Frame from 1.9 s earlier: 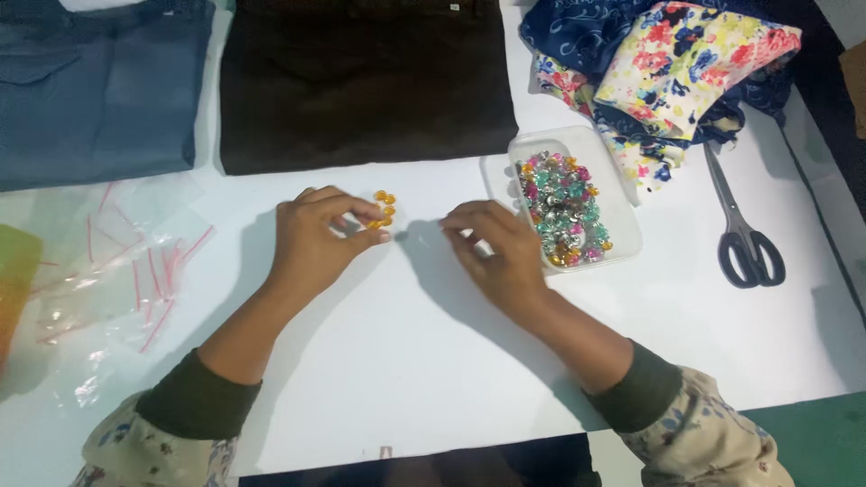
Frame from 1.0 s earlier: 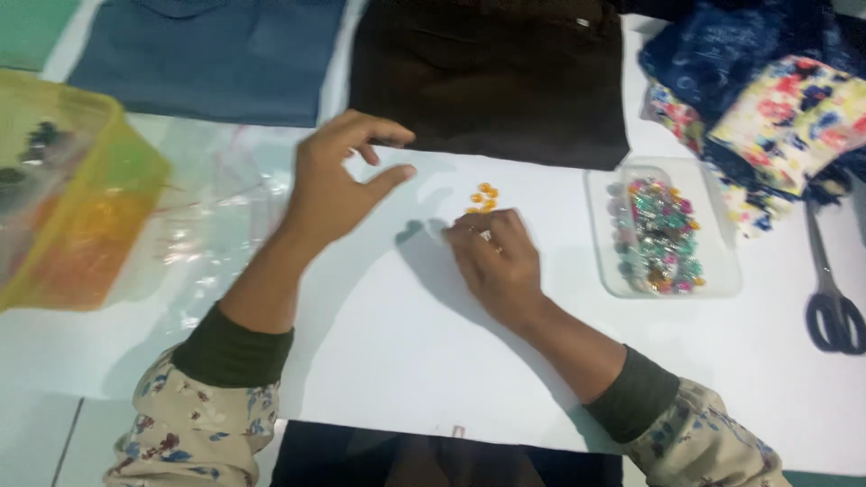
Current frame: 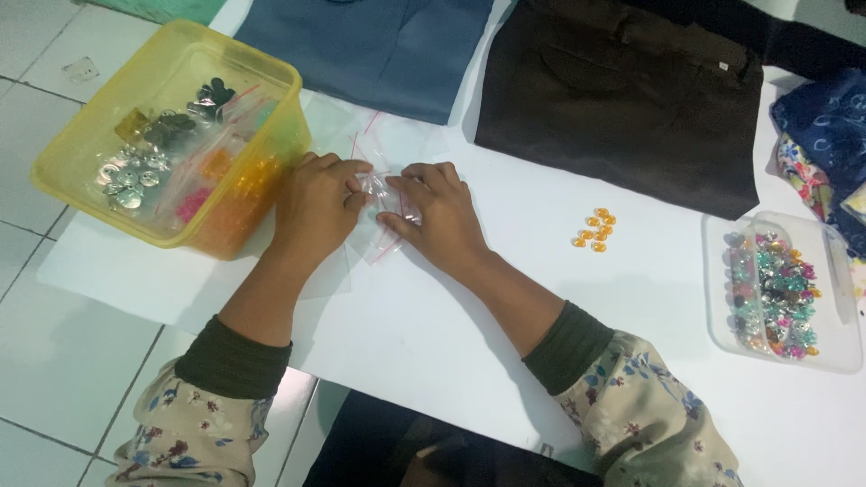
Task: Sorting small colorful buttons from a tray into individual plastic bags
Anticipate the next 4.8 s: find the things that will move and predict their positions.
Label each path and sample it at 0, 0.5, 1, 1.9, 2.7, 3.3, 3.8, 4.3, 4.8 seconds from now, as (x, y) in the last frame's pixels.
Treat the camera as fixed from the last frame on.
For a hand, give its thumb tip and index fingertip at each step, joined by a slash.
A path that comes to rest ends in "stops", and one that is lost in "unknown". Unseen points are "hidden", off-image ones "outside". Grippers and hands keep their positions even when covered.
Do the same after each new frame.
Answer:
small clear zip bag: (379, 193) (388, 191) (447, 163) (512, 239) (527, 249) (528, 243) (551, 238) (551, 227) (554, 228)
left hand: (364, 194)/(370, 175) (390, 167)/(384, 169) (456, 151)/(452, 150) (517, 264)/(538, 213) (535, 246)/(545, 233) (540, 240)/(548, 223) (567, 253)/(580, 219) (565, 247)/(573, 201) (570, 247)/(577, 190)
right hand: (386, 213)/(391, 181) (398, 194)/(404, 180) (476, 143)/(478, 139) (519, 230)/(523, 218) (516, 245)/(524, 233) (546, 241)/(558, 212) (595, 248)/(599, 235) (599, 236)/(601, 226) (597, 226)/(598, 217)

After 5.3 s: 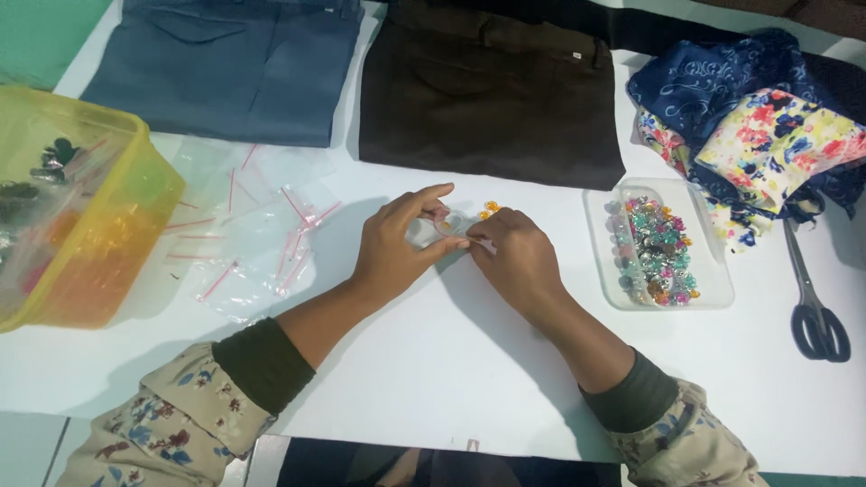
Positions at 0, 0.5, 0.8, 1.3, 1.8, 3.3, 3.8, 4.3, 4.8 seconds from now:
small clear zip bag: (441, 229) (440, 225) (442, 227) (415, 220) (438, 229) stops
left hand: (464, 241)/(451, 187) (466, 241)/(448, 182) (467, 244)/(453, 184) (459, 224)/(433, 167) (469, 242)/(454, 178) (467, 239)/(444, 175) (461, 236)/(441, 175) (466, 237)/(446, 175) (465, 239)/(447, 179)
right hand: (476, 246)/(473, 234) (474, 214)/(487, 205) (482, 207)/(485, 196) (482, 231)/(475, 222) (461, 217)/(459, 204) (478, 198)/(478, 183) (491, 212)/(486, 200) (456, 217)/(459, 204) (509, 194)/(506, 184)

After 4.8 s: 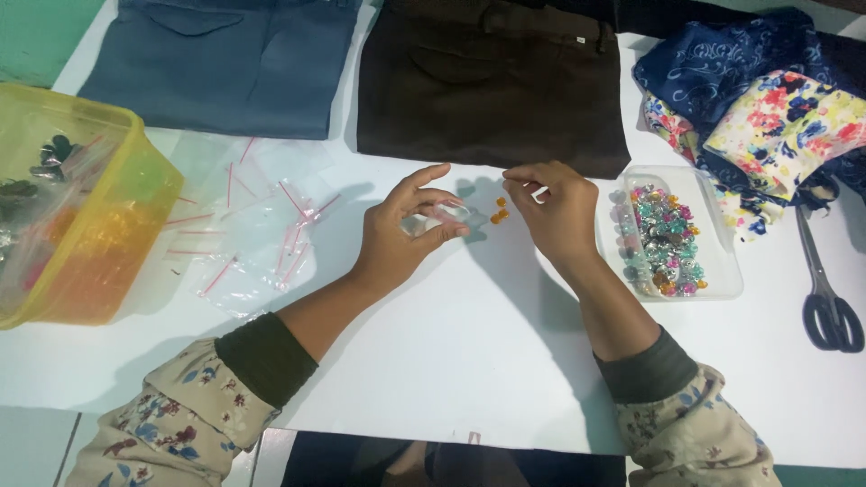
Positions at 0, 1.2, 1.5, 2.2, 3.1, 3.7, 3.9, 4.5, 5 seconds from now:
small clear zip bag: (441, 219) (440, 220) (440, 219) (448, 219) (444, 227) (437, 230) (435, 231) (445, 224) (366, 234)
left hand: (466, 232)/(446, 170) (466, 234)/(447, 171) (466, 233)/(447, 171) (467, 231)/(446, 169) (450, 211)/(442, 159) (433, 210)/(443, 159) (427, 203)/(439, 155) (445, 227)/(435, 157) (360, 263)/(342, 208)
right hand: (510, 184)/(508, 174) (484, 191)/(484, 174) (495, 215)/(492, 198) (484, 201)/(484, 187) (494, 202)/(490, 189) (458, 200)/(450, 190) (458, 215)/(454, 203) (452, 205)/(454, 192) (362, 203)/(368, 187)

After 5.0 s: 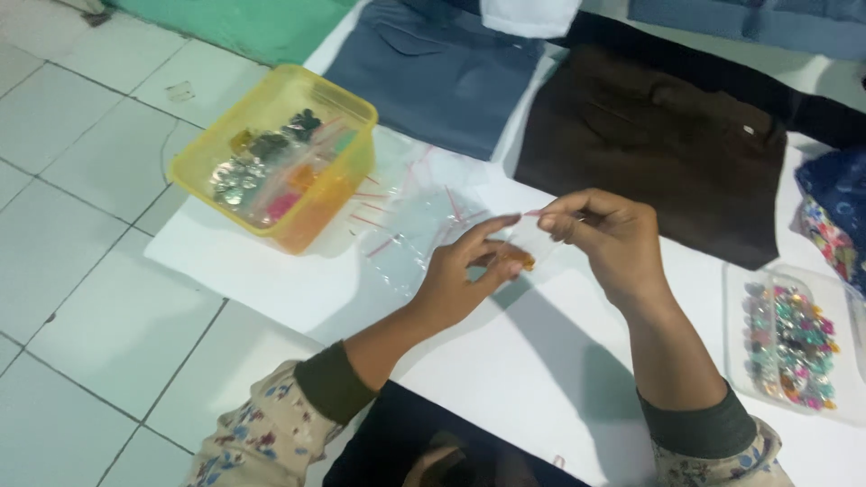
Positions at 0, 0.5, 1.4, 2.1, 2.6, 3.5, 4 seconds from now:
small clear zip bag: (532, 245) (327, 140) (312, 168) hidden hidden hidden hidden
left hand: (523, 267)/(520, 219) (327, 198)/(308, 165) (283, 180)/(285, 185) (312, 170)/(329, 161) (688, 333)/(722, 342) (784, 330)/(796, 329) (798, 319)/(805, 325)
right hand: (537, 219)/(544, 208) (328, 134)/(335, 131) (331, 166)/(331, 165) (514, 197)/(512, 191) (827, 309)/(822, 295) (840, 355)/(844, 334) (846, 350)/(845, 331)

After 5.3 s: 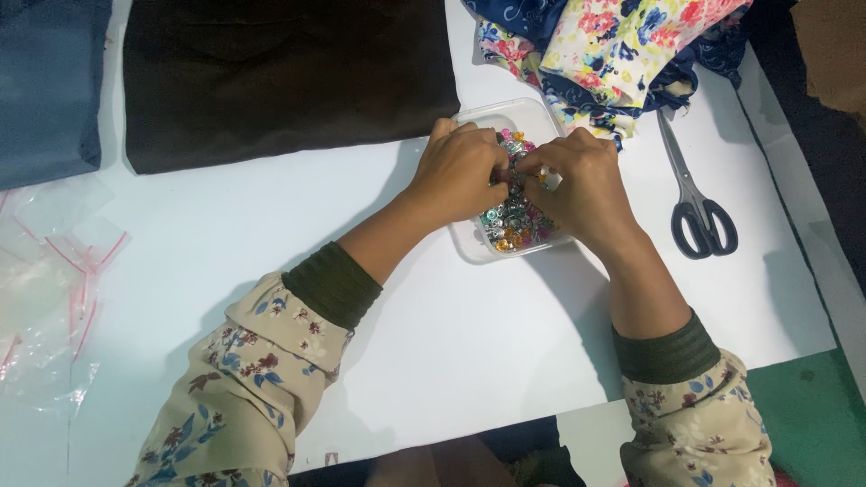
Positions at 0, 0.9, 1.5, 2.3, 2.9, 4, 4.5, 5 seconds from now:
teal button: hidden hidden (369, 200) (271, 230) (278, 237) stops
teal button: hidden hidden (375, 227) (277, 224) (293, 227) stops
left hand: (505, 184)/(499, 181) (508, 184)/(510, 173) (377, 196)/(378, 188) (298, 227)/(293, 214) (327, 241)/(331, 202) (479, 160)/(482, 161) (485, 157)/(485, 161) (485, 160)/(491, 154)
right hand: (528, 183)/(522, 169) (530, 178)/(523, 161) (412, 221)/(406, 226) (315, 217)/(303, 209) (433, 161)/(417, 155) (506, 168)/(496, 151) (514, 164)/(507, 147) (516, 155)/(508, 139)

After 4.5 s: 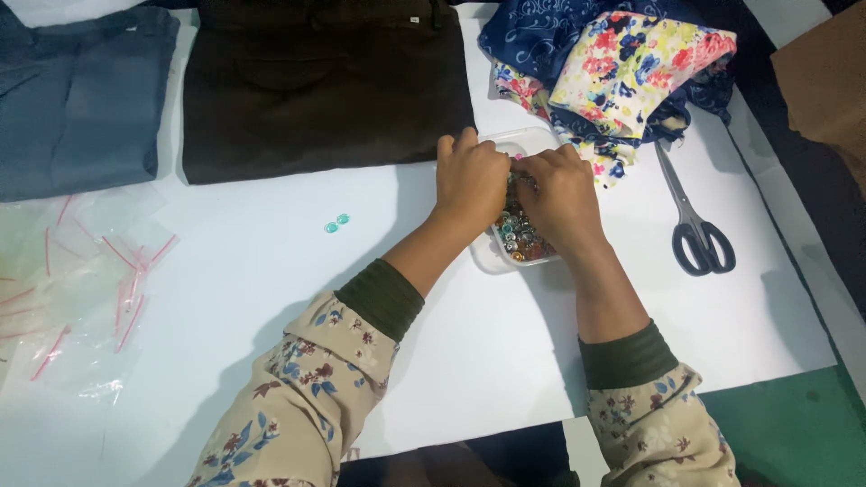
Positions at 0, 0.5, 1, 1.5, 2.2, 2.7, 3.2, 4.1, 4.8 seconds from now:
teal button: hidden hidden (500, 164) (339, 216) (329, 238) (327, 240) (327, 240) (327, 240) hidden
teal button: hidden hidden (534, 150) (377, 243) (343, 232) stops
teal button: hidden hidden hidden hidden hidden hidden hidden (528, 175) (379, 173)
teal button: hidden hidden hidden hidden hidden hidden hidden (538, 175) (417, 189)
left hand: (496, 178)/(496, 182) (496, 181)/(502, 175) (497, 175)/(502, 155) (332, 235)/(328, 210) (330, 253)/(317, 225) (448, 233)/(455, 216) (506, 196)/(510, 199) (519, 184)/(528, 171) (376, 185)/(379, 174)
right hand: (522, 185)/(516, 170) (525, 176)/(517, 161) (530, 154)/(534, 142) (378, 247)/(371, 239) (344, 244)/(340, 224) (512, 186)/(502, 170) (550, 188)/(541, 183) (542, 184)/(543, 171) (427, 190)/(423, 184)

